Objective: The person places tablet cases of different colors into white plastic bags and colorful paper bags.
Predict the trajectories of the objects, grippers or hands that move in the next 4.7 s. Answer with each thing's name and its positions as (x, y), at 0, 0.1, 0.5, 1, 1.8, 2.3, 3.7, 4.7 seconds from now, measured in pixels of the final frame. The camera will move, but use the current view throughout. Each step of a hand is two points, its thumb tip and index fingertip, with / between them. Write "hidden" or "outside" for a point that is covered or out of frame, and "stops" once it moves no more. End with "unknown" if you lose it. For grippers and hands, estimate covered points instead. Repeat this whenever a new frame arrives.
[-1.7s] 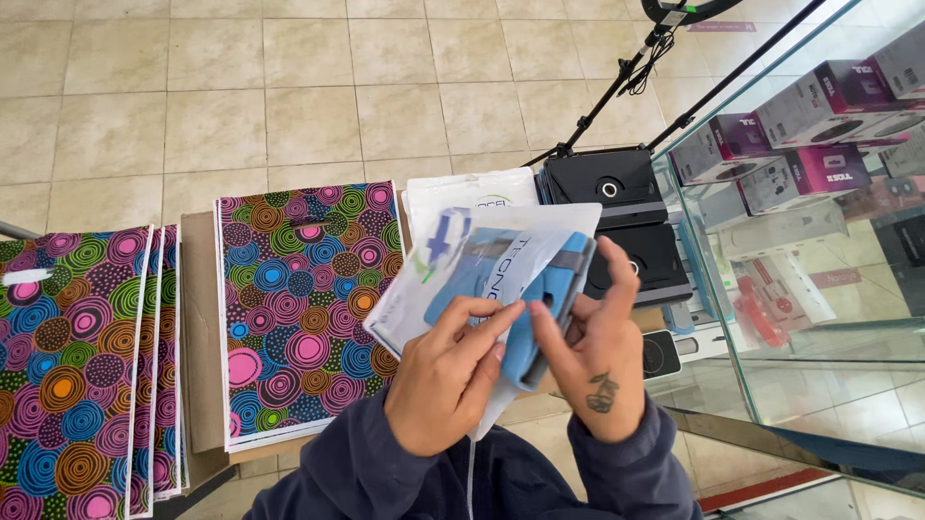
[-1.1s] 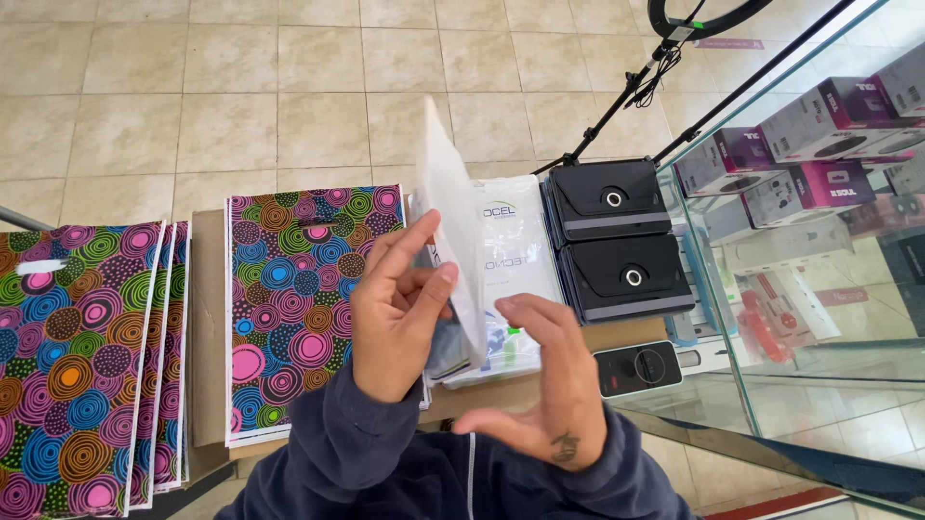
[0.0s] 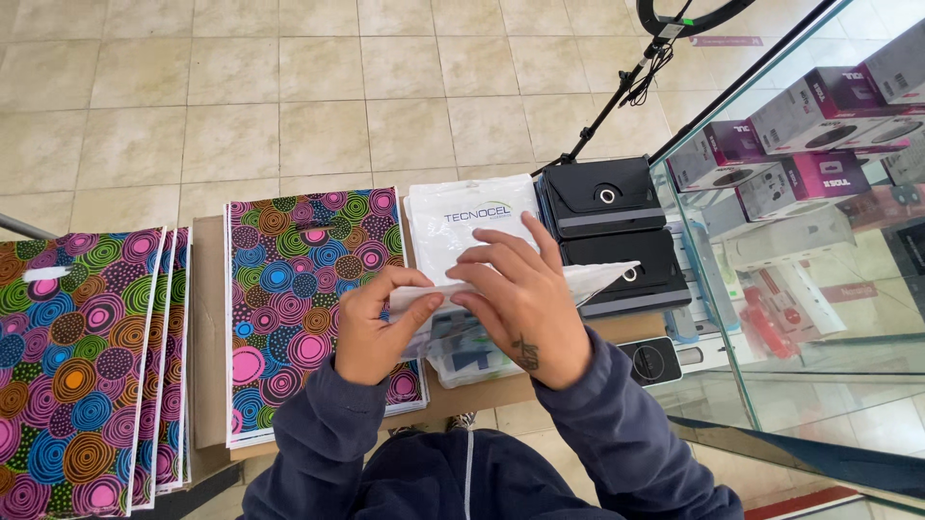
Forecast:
white Tecnocel plastic bag: (477, 300) (474, 300) (461, 301) (454, 304) (463, 312) (477, 308) (503, 301) (521, 307)
left hand: (437, 294)/(426, 284) (437, 298)/(428, 292) (434, 295)/(430, 297) (437, 307)/(418, 272) (435, 313)/(425, 236) (455, 306)/(488, 226) (485, 306)/(511, 218) (521, 322)/(550, 225)
right hand: (452, 291)/(455, 273) (447, 287)/(453, 285) (442, 290)/(448, 290) (450, 296)/(451, 291) (479, 308)/(470, 247) (484, 296)/(483, 243) (521, 298)/(532, 239) (544, 307)/(574, 229)

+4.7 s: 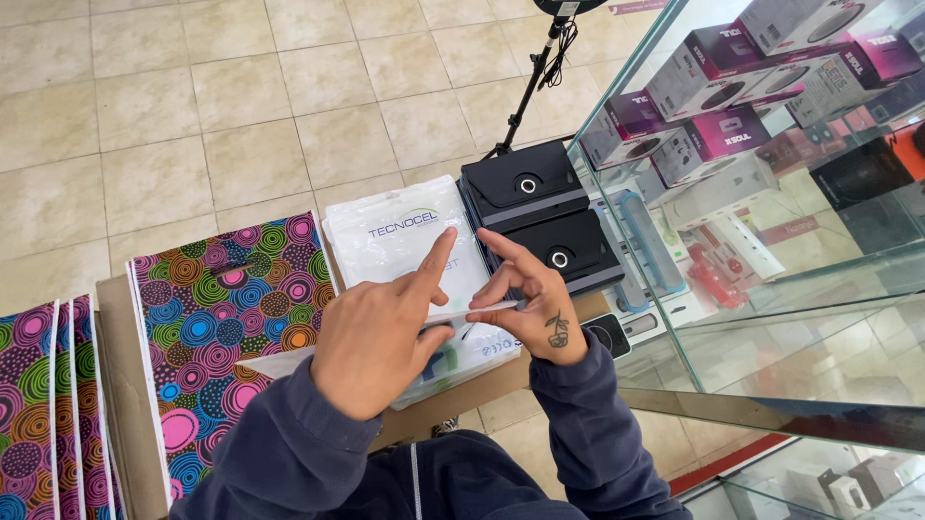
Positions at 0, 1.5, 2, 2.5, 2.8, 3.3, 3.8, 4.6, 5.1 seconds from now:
light blue tablet case: hidden (435, 316) (409, 335) (539, 282) (569, 280) (571, 288) (587, 286) (579, 283) (573, 290)
white Tecnocel plastic bag: (441, 321) (460, 255) (432, 279) (549, 224) (585, 222) (587, 232) (603, 232) (600, 230) (596, 241)
colorful circle-patterned bag: (236, 347) (236, 347) (236, 347) (236, 347) (236, 347) (225, 350) (266, 310) (250, 305) (255, 300)
left hand: (446, 335)/(452, 233) (393, 334)/(313, 184) (367, 307)/(350, 190) (329, 319)/(323, 311) (359, 339)/(346, 340) (359, 343)/(341, 332) (345, 361)/(377, 339) (404, 358)/(385, 348) (395, 365)/(387, 351)
right hand: (465, 316)/(482, 231) (477, 314)/(468, 288) (447, 331)/(423, 306) (574, 293)/(583, 274) (609, 299)/(618, 287) (613, 309)/(622, 292) (630, 313)/(642, 294) (616, 310)/(631, 292) (609, 315)/(620, 297)

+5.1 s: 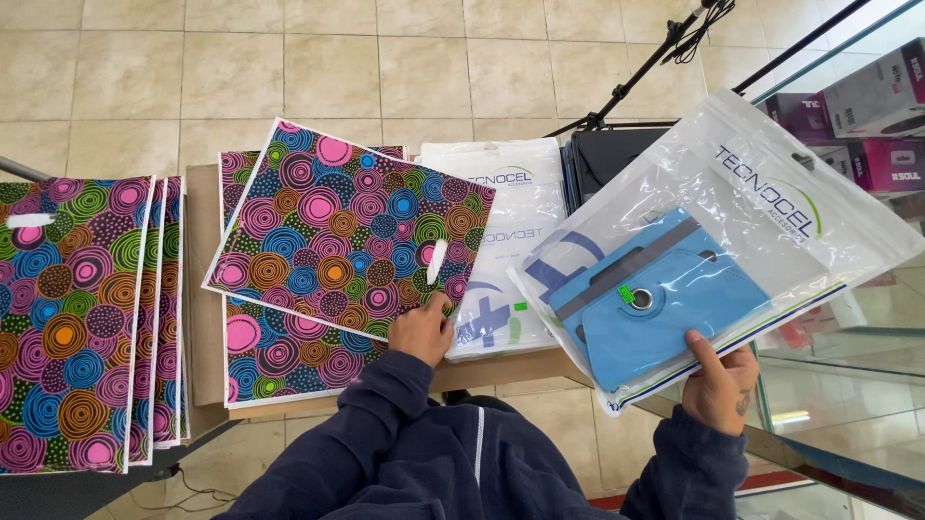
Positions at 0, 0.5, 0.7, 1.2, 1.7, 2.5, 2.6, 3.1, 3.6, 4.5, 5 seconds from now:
light blue tablet case: (658, 298) (581, 304) (558, 296) (530, 254) (510, 266) (503, 244) (508, 214) hidden hidden hidden hidden
white Tecnocel plastic bag: (701, 253) (610, 268) (587, 267) (571, 236) (546, 247) (557, 201) (563, 158) (429, 130) hidden hidden hidden
colorful circle-patterned bag: (354, 234) (354, 233) (351, 234) (356, 252) (356, 279) (383, 257) (385, 256) (351, 270) (237, 387) outside (41, 332)
left hand: (449, 323)/(445, 307) (434, 313)/(440, 305) (433, 320)/(434, 293) (452, 348)/(456, 297) (469, 277)/(475, 235) (419, 172)/(414, 165) (392, 156)/(386, 145) (232, 188)/(192, 170) (79, 391)/(42, 412) outside outside
right hand: (693, 334)/(709, 318) (618, 320)/(634, 313) (591, 308)/(606, 302) (532, 295)/(558, 286) (487, 299)/(508, 284) (481, 316)/(512, 276) (512, 289)/(561, 236) (584, 193)/(660, 120) (486, 170)/(517, 105) (51, 204)/(75, 192) (205, 313)/(220, 302)

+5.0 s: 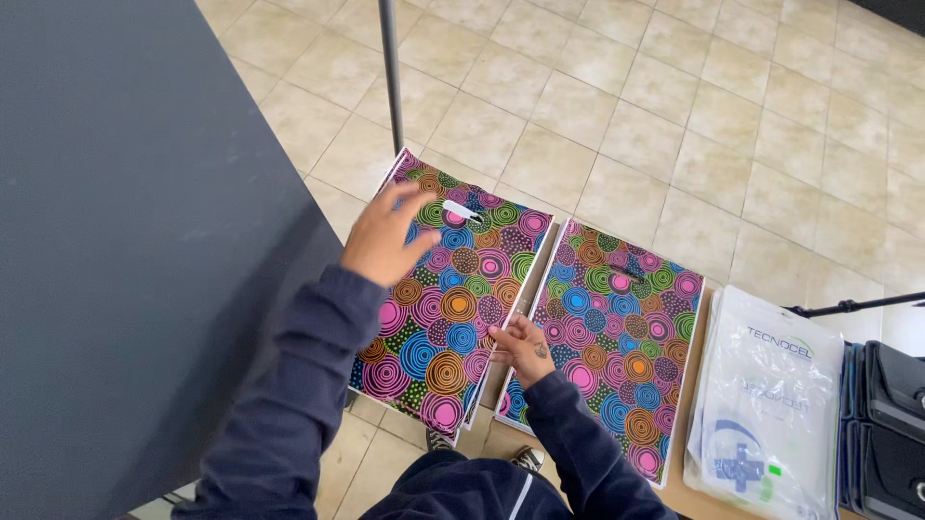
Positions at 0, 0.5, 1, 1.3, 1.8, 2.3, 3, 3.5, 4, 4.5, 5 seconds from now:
colorful circle-patterned bag: (441, 296) (521, 321) stops
black tablet case: (896, 474) (896, 474) (896, 474) (896, 474) (913, 492) (887, 517) outside outside outside outside outside
white Tecnocel plastic bag: (766, 402) (766, 402) (766, 402) (766, 402) (766, 402) (766, 402) (766, 402) (757, 398) (653, 370) (675, 367) (659, 360)
left hand: (435, 231)/(432, 195) (447, 369)/(437, 309) (652, 443)/(666, 390) (793, 494)/(800, 472) (849, 494)/(824, 458) (789, 448)/(786, 432) outside/(802, 513) (756, 504)/(773, 506) (599, 374)/(601, 363) (722, 423)/(725, 395) (732, 451)/(721, 439)
right hand: (489, 328)/(498, 324) (508, 324)/(508, 327) (734, 462)/(731, 462) outside outside outside outside outside outside outside outside

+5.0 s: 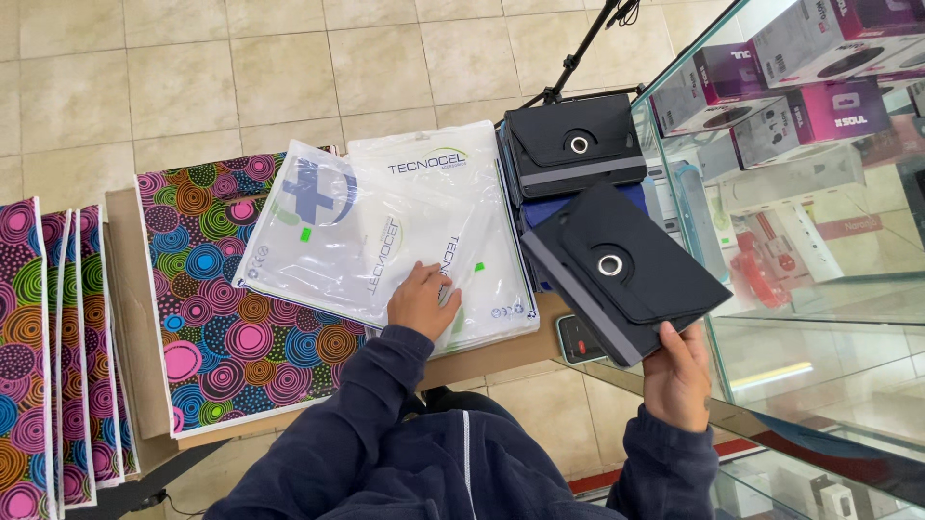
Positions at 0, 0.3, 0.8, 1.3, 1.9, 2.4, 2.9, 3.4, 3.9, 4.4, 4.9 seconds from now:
black tablet case: (619, 269) (534, 322) (524, 314) (521, 320) (464, 291) (394, 273) (416, 278) (437, 283) (457, 288) hidden hidden
white Tecnocel plastic bag: (361, 248) (374, 249) (363, 248) (352, 250) (377, 280) (404, 250) (349, 234) (429, 263) (458, 263) (476, 276) (470, 280)
left hand: (456, 293)/(449, 286) (445, 290)/(442, 286) (430, 288)/(427, 283) (432, 286)/(428, 285) (462, 304)/(459, 306) (376, 255)/(377, 259) (319, 208)/(336, 208) (442, 288)/(444, 277) (352, 251)/(318, 213) (418, 282)/(387, 265) (409, 295)/(383, 261)
right hand: (668, 326)/(673, 292) (619, 302)/(611, 309) (593, 301)/(586, 307) (586, 304)/(581, 310) (521, 298)/(514, 302) (455, 322)/(463, 271) (504, 325)/(500, 312) (488, 323)/(503, 302) (554, 262)/(558, 249) (439, 298)/(461, 244) (418, 287)/(406, 235)

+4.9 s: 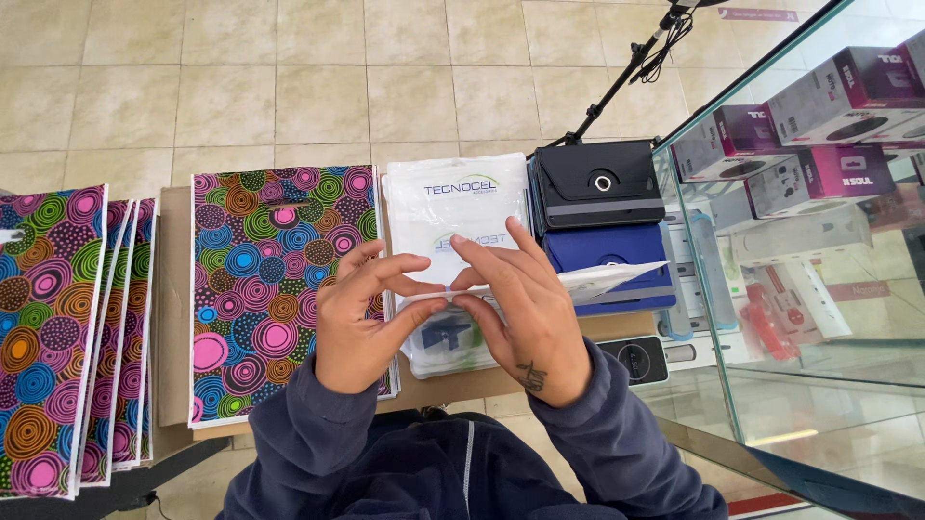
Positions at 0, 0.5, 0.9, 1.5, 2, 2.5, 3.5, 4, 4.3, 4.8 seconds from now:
white Tecnocel plastic bag: (499, 292) (496, 290) (489, 292) (482, 295) (474, 297) (473, 291) (480, 293) (495, 297) (503, 295) (515, 295)
left hand: (445, 298)/(426, 264) (440, 298)/(425, 268) (443, 304)/(425, 271) (441, 302)/(426, 266) (444, 300)/(449, 249) (438, 301)/(457, 248) (441, 301)/(441, 305) (473, 299)/(467, 291) (485, 305)/(483, 289) (500, 296)/(504, 284)
right hand: (456, 291)/(454, 239) (451, 290)/(448, 239) (468, 286)/(464, 235) (474, 289)/(468, 236) (488, 294)/(493, 228) (496, 282)/(482, 241) (497, 288)/(500, 228) (508, 296)/(530, 221) (525, 285)/(530, 232) (547, 283)/(547, 240)

